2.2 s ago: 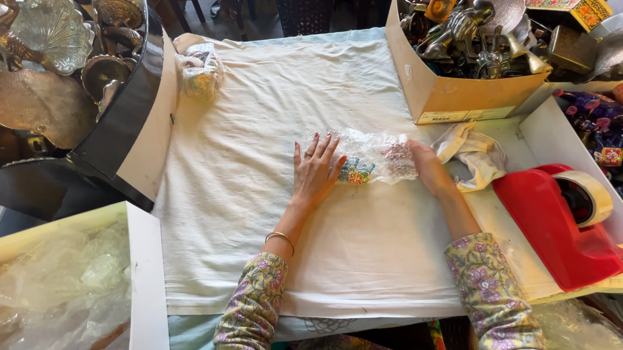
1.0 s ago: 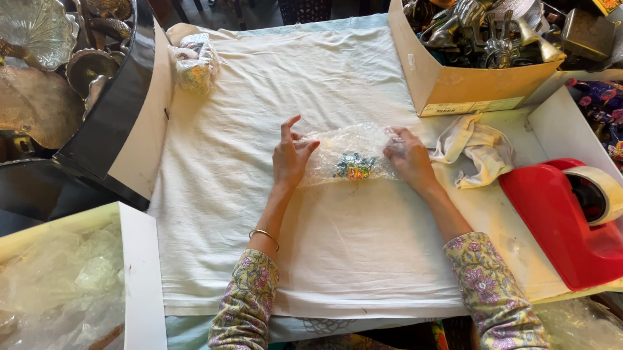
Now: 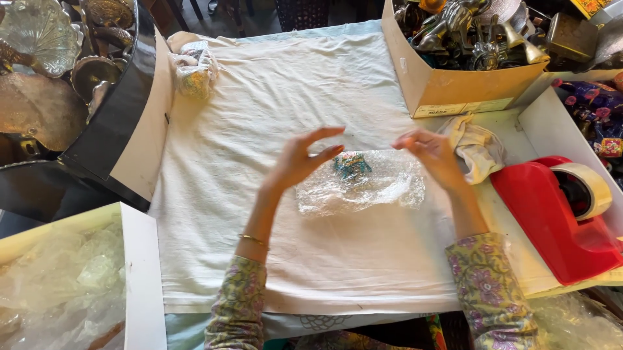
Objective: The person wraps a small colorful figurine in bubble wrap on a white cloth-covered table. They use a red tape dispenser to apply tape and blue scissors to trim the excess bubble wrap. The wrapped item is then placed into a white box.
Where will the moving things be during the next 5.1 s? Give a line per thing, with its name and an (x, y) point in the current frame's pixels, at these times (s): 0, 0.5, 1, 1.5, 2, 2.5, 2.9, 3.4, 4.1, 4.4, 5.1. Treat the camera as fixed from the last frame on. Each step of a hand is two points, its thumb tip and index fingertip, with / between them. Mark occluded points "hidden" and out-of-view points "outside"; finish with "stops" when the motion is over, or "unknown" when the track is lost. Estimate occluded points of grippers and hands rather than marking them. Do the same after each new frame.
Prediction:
clear bubble wrap sheet: (360, 182) (357, 172) (351, 172) (358, 171) (364, 176) (364, 175) (356, 175) (347, 178) (360, 173) (362, 172) (369, 171)
left hand: (342, 164)/(345, 144) (362, 190)/(338, 139) (349, 195)/(319, 142) (361, 174)/(352, 143) (370, 181)/(352, 143) (370, 181)/(352, 142) (368, 183)/(342, 141) (327, 159)/(294, 127) (328, 146)/(312, 125) (344, 146)/(329, 126) (368, 172)/(340, 135)
right hand: (403, 153)/(393, 155) (357, 204)/(366, 142) (355, 203)/(364, 140) (357, 201)/(365, 140) (395, 155)/(398, 137) (402, 154)/(415, 152) (359, 170)/(356, 146) (350, 183)/(350, 150) (350, 184)/(351, 151) (352, 187)/(351, 154) (369, 192)/(360, 159)

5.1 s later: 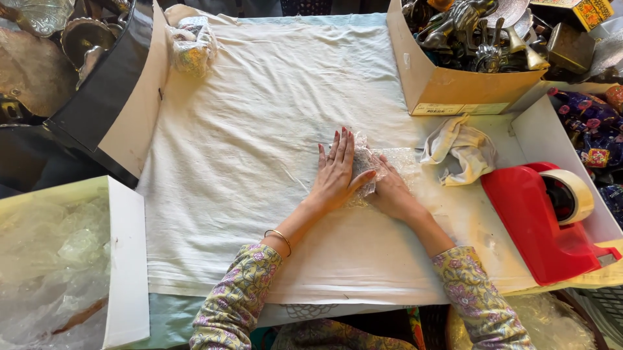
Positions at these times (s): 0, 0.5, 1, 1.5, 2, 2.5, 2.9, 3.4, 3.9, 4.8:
small colorful figurine: (359, 161) hidden hidden hidden (351, 166) (349, 173) (347, 169) (341, 165) (327, 144) (345, 138)
clear bubble wrap sheet: (372, 171) (373, 175) (383, 181) (371, 175) (364, 183) (359, 169) (362, 167) (359, 163) (354, 131) (371, 126)
left hand: (372, 172)/(347, 132) (376, 185)/(361, 140) (377, 187)/(363, 143) (379, 191)/(359, 147) (366, 176)/(356, 137) (352, 168)/(345, 154) (344, 160)/(348, 153) (341, 143)/(358, 155) (336, 138)/(341, 131) (360, 154)/(343, 119)
right hand: (370, 193)/(363, 159) (369, 163)/(370, 138) (398, 162)/(414, 163) (366, 146)/(376, 152) (358, 158)/(373, 153) (345, 187)/(354, 148) (350, 177)/(345, 153) (350, 170)/(344, 158) (347, 167)/(355, 144) (372, 153)/(371, 156)

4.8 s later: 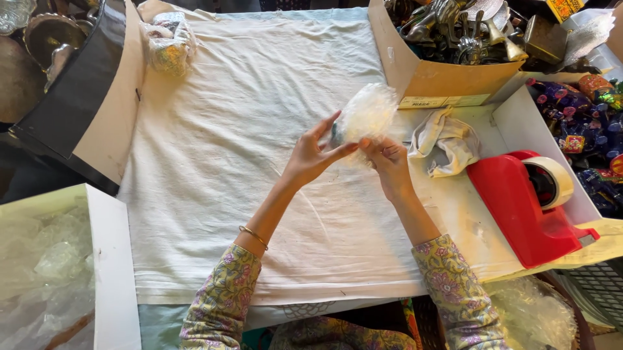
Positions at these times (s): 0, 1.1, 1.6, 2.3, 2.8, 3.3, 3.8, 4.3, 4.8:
small colorful figurine: (341, 132) (353, 168) (351, 162) (352, 149) (354, 156) (353, 147) (353, 152) (353, 154) (358, 158)
clear bubble wrap sheet: (364, 119) (364, 161) (362, 155) (351, 140) (354, 146) (357, 138) (361, 148) (355, 152) (365, 153)
left hand: (354, 148)/(336, 112) (367, 187)/(363, 153) (367, 172)/(369, 146) (358, 145)/(360, 134) (357, 142)/(362, 120) (363, 159)/(357, 149) (361, 159)/(366, 137) (357, 162)/(354, 144) (349, 161)/(363, 153)
right hand: (366, 146)/(364, 149) (371, 154)/(365, 143) (374, 155)/(356, 149) (359, 155)/(360, 134) (359, 154)/(357, 149) (366, 148)/(365, 135) (388, 133)/(363, 122) (369, 146)/(363, 136) (361, 157)/(356, 132)

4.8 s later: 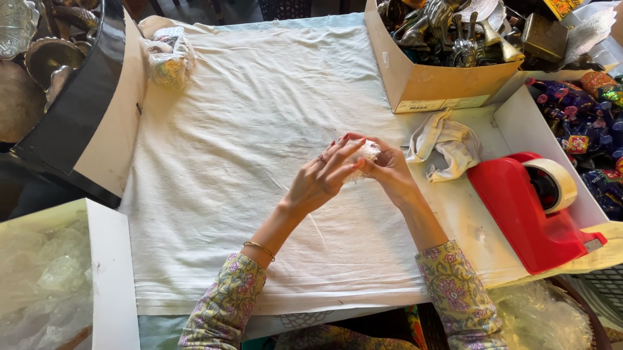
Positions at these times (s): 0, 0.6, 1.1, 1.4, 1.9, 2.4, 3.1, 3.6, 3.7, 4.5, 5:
small colorful figurine: (357, 160) (355, 161) (349, 158) (348, 155) (340, 161) (344, 163) stops
clear bubble wrap sheet: (363, 156) (361, 156) (352, 153) (350, 151) (341, 157) (344, 161) (350, 157) stops
strip of clear tape: hidden hidden hidden hidden hidden hidden hidden hidden hidden (574, 214) (589, 201)
left hand: (348, 164)/(361, 156) (362, 171)/(346, 144) (364, 162)/(329, 117) (362, 159)/(356, 134) (351, 162)/(349, 142) (350, 165)/(346, 141) (347, 158)/(346, 144) stops
right hand: (359, 160)/(355, 136) (370, 161)/(356, 129) (367, 153)/(363, 138) (365, 151)/(360, 142) (357, 153)/(352, 145) (355, 154)/(349, 146) (554, 188)/(557, 183) (578, 217)/(592, 217) (577, 215)/(587, 216) (589, 220)/(587, 216) (606, 213)/(611, 205)

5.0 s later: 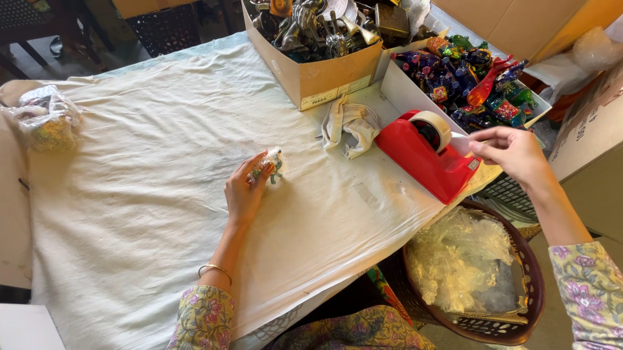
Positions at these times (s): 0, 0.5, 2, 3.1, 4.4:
small colorful figurine: (267, 169) (265, 168) (250, 170) (241, 156) (248, 159)
clear bubble wrap sheet: (270, 163) (268, 163) (254, 163) (245, 147) (251, 149)
strip of clear tape: (461, 139) (480, 164) (517, 188) (251, 145) hidden
left hand: (269, 166)/(264, 152) (267, 167)/(261, 153) (262, 169)/(229, 145) (243, 162)/(228, 139) (252, 160)/(241, 145)
right hand: (474, 144)/(476, 137) (491, 161)/(509, 152) (520, 194)/(532, 196) (254, 141)/(268, 131) (254, 146)/(266, 141)

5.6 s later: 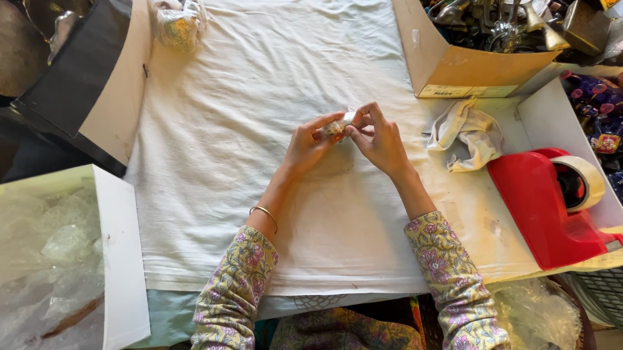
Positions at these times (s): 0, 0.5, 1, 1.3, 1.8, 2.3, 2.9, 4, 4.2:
small colorful figurine: (335, 129) (336, 128) (335, 131) (332, 128) (337, 129) (352, 124) (349, 125) stops
clear bubble wrap sheet: (340, 124) (339, 122) (338, 123) (337, 120) (338, 122) (355, 118) stops
left hand: (340, 136)/(343, 114) (336, 134)/(339, 113) (336, 134)/(339, 113) (334, 130)/(337, 112) (333, 129)/(337, 110) (343, 135)/(348, 111) (346, 132)/(344, 118) (352, 137)/(351, 128) (350, 135)/(348, 126)
right hand: (348, 126)/(359, 117) (344, 139)/(359, 131) (345, 128)/(344, 122) (347, 132)/(340, 122) (360, 126)/(356, 107) (377, 112)/(356, 112) (364, 129)/(360, 116) (362, 126)/(370, 116) (359, 122)/(371, 105)

